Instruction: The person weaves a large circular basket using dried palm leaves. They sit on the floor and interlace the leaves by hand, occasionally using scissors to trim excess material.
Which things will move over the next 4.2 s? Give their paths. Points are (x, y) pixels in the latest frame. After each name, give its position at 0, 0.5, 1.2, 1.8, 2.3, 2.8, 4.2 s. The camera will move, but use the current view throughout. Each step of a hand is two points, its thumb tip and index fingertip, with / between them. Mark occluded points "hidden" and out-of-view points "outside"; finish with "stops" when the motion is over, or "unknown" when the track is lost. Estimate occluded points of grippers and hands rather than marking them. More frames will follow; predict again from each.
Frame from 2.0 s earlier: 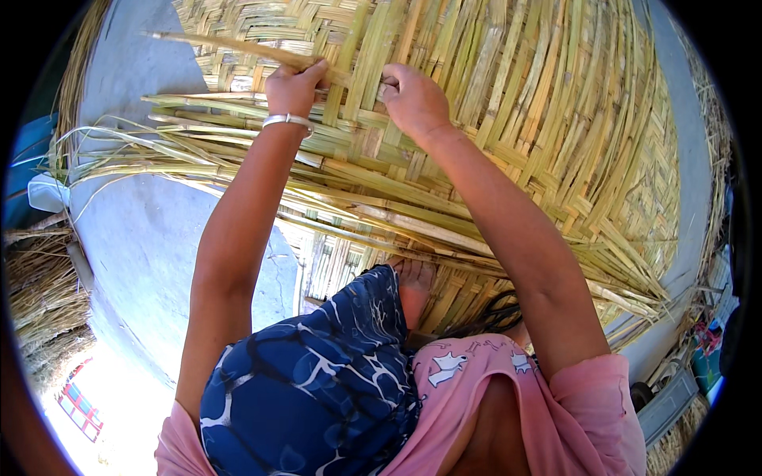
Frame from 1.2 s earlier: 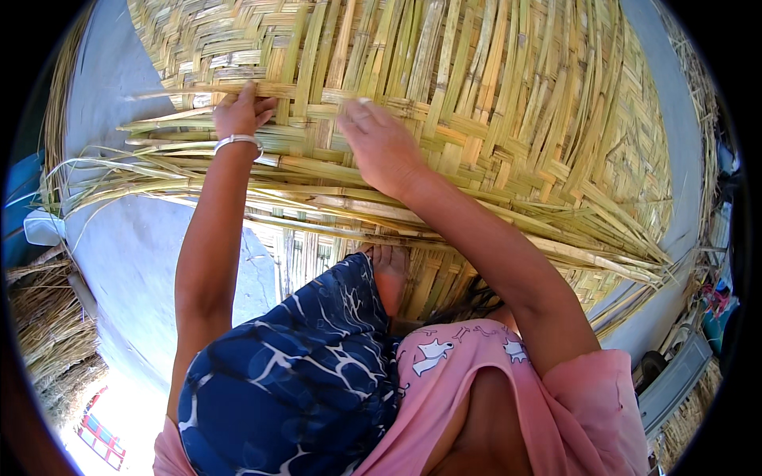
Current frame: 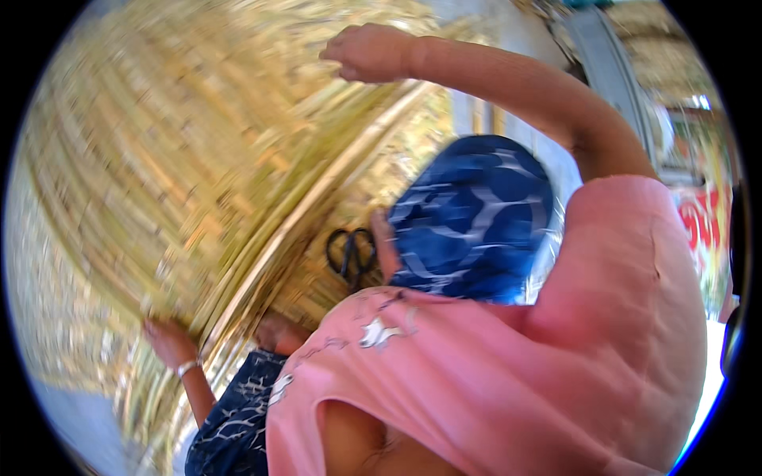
long tan palm leaf strip: hidden (491, 227) (511, 191) hidden hidden (215, 67) (192, 180)
left hand: (167, 318)/(148, 316) (132, 302)/(129, 294) (213, 216)/(208, 204) (426, 39)/(415, 45) unknown
right hand: (345, 76)/(333, 59) (498, 222)/(496, 226) (513, 186)/(506, 190) unknown

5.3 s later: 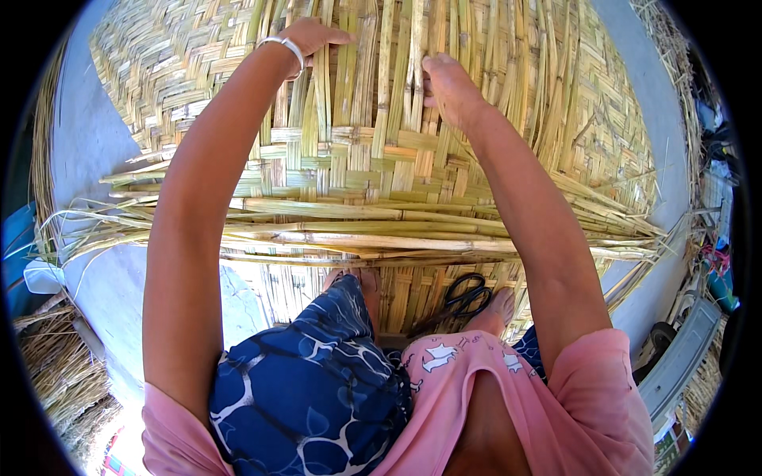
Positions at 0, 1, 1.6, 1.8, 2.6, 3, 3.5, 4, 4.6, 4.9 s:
long tan palm leaf strip: (429, 81) (406, 80) (369, 114) (369, 110) (364, 114) (372, 119) (339, 117) (304, 99) (320, 103) (305, 113)
left hand: (355, 35)/(337, 43) (279, 32)/(291, 32) (262, 103)/(261, 105) (280, 111)/(268, 107) (210, 110)/(213, 109) (211, 117)/(210, 119) (196, 119)/(206, 115) (261, 64)/(267, 64) (292, 65)/(283, 70) (272, 73)/(278, 68)
right hand: (422, 60)/(433, 59) (413, 92)/(414, 96) (430, 124)/(436, 124) (440, 123)/(445, 123) (428, 118)/(442, 123) (428, 130)/(437, 132) (369, 114)/(362, 110) (304, 108)/(312, 110) (310, 105)/(321, 103) (305, 114)/(297, 105)

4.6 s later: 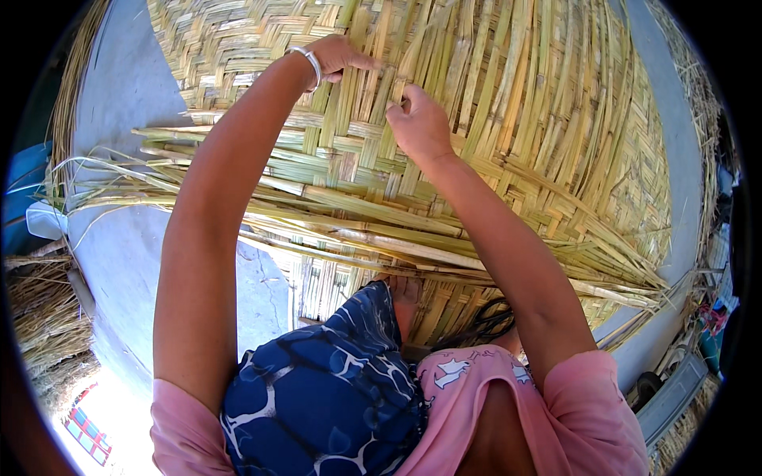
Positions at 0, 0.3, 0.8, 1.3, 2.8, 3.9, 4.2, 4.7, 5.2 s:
long tan palm leaf strip: (401, 107) (383, 113) (383, 117) (379, 132) (555, 178) (502, 130) (499, 119) (503, 133) (559, 142)
left hand: (382, 61)/(367, 63) (361, 63)/(363, 60) (312, 103)/(312, 93) (228, 82)/(252, 79) (520, 169)/(521, 154) (521, 112)/(510, 114) (521, 110)/(519, 115) (516, 124)/(518, 131) (549, 162)/(541, 162)
right hand: (393, 106)/(401, 107) (384, 114)/(375, 103) (393, 123)/(384, 109) (393, 148)/(382, 128) (608, 210)/(603, 203) (576, 135)/(570, 132) (583, 143)/(573, 133) (630, 127)/(614, 120) (593, 119)/(583, 119)

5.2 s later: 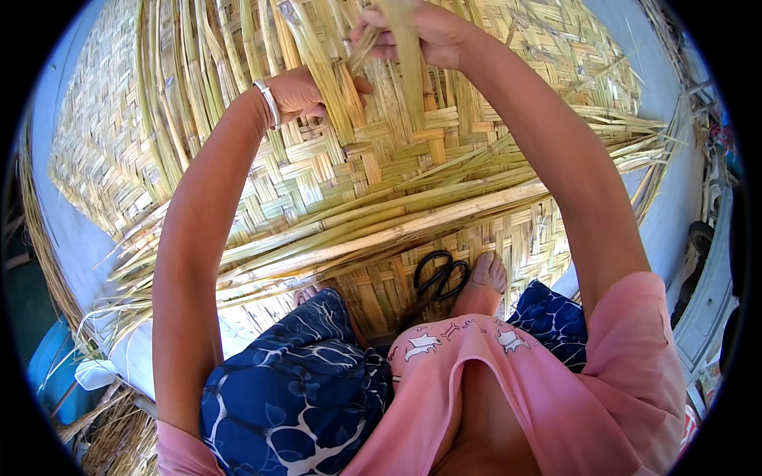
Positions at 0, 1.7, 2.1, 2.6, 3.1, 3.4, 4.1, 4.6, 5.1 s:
long tan palm leaf strip: (355, 65) (410, 107) (426, 103) (478, 100) (473, 78) (426, 58) (428, 85) (424, 83) (435, 81)
left hand: (357, 95)/(366, 96) (367, 142)/(373, 109) (363, 138)/(379, 106) (448, 98)/(457, 85) (483, 88)/(470, 84) (454, 66)/(438, 70) (444, 63)/(432, 64) (434, 60)/(423, 65) (448, 78)/(439, 68)
right hand: (367, 10)/(364, 20) (451, 91)/(453, 102) (528, 55)/(521, 64) (637, 146)/(632, 147) unknown

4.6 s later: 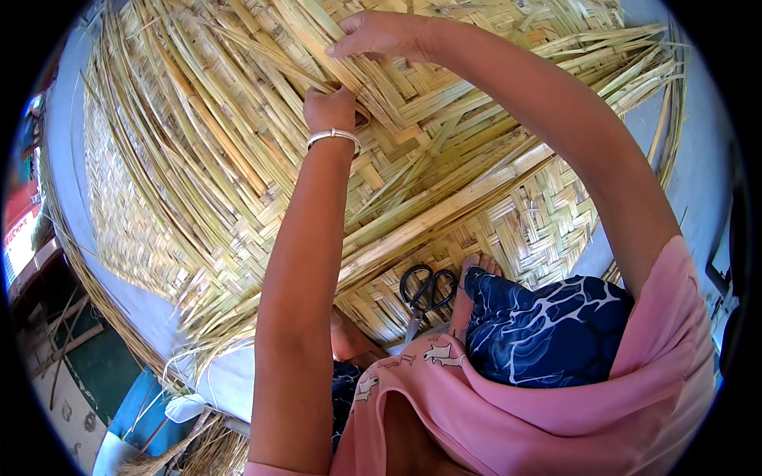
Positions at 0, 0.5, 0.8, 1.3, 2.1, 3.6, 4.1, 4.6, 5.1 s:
long tan palm leaf strip: (352, 105) (356, 102) (370, 99) (376, 120) (388, 127) hidden hidden hidden hidden
pale golden palm leaf strip: hidden hidden hidden hidden hidden (138, 401) (150, 242) (203, 121) (449, 149)
left hand: (350, 79)/(346, 86) (372, 89)/(366, 79) (371, 91)/(367, 86) (388, 138)/(364, 111) (383, 157)/(372, 130) (103, 386)/(99, 382) unknown
right hand: (325, 58)/(329, 55) (376, 31)/(370, 33) (437, 56)/(431, 49) outside (652, 59)/(639, 56) unknown

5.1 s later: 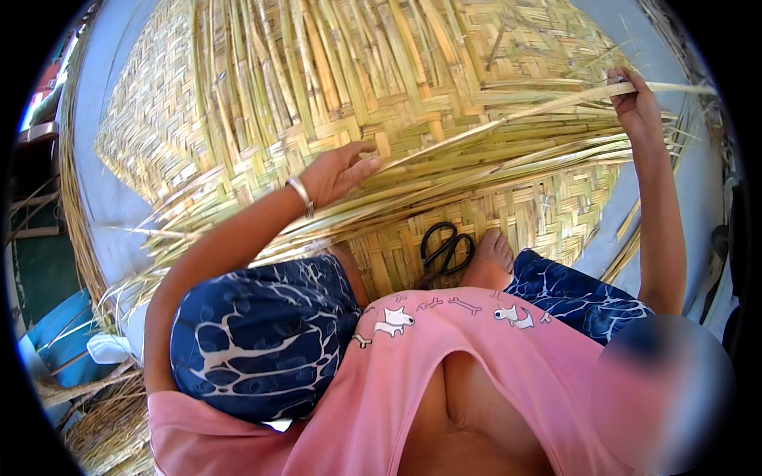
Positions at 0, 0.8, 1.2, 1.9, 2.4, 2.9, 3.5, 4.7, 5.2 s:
pale golden palm leaf strip: (512, 119) (310, 56) (295, 52) (294, 68) (289, 66) (286, 65) (293, 77) (377, 26) (478, 18)
left hand: (376, 158)/(372, 147) (315, 73)/(316, 67) (300, 59)/(308, 62) (308, 47)/(319, 53) (296, 52)/(311, 58) (296, 48)/(315, 51) (300, 63)/(314, 65) (325, 82)/(335, 78) (293, 96)/(292, 99)
right hand: (630, 74)/(620, 71) (354, 37)/(363, 30) (379, 49)/(386, 51) (375, 38)/(377, 41) (364, 35)/(373, 41) (364, 36)/(369, 38) (355, 48)/(362, 51) outside (527, 7)/(523, 8)

